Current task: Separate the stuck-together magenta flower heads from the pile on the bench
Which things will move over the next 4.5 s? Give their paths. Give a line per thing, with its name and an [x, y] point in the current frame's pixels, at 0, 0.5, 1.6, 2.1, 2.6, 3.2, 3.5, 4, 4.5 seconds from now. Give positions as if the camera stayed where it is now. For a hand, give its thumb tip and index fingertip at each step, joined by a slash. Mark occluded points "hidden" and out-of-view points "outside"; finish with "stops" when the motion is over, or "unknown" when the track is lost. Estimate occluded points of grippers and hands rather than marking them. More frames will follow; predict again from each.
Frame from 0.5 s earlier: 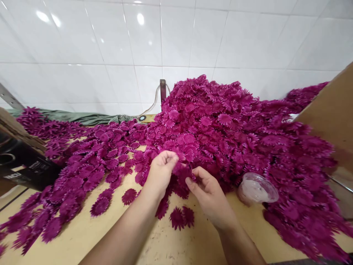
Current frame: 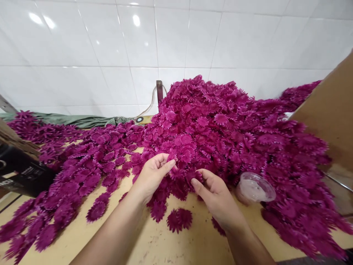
stuck-together magenta flower heads: [195, 177] [193, 177] [197, 180] [189, 179] [197, 179] [188, 176] [199, 178] [189, 179] [186, 170]
left hand: [179, 162]/[173, 163] [168, 157]/[169, 147] [168, 155]/[166, 147] [189, 174]/[194, 175] [171, 159]/[170, 146] [180, 158]/[176, 159] [166, 156]/[166, 144] [193, 178]/[197, 174] [193, 172]/[192, 165]
right hand: [191, 177]/[190, 182] [191, 167]/[199, 182] [191, 182]/[191, 181] [191, 172]/[193, 184] [192, 176]/[195, 186] [186, 182]/[187, 185] [195, 180]/[192, 178] [193, 169]/[195, 184] [188, 175]/[189, 181]

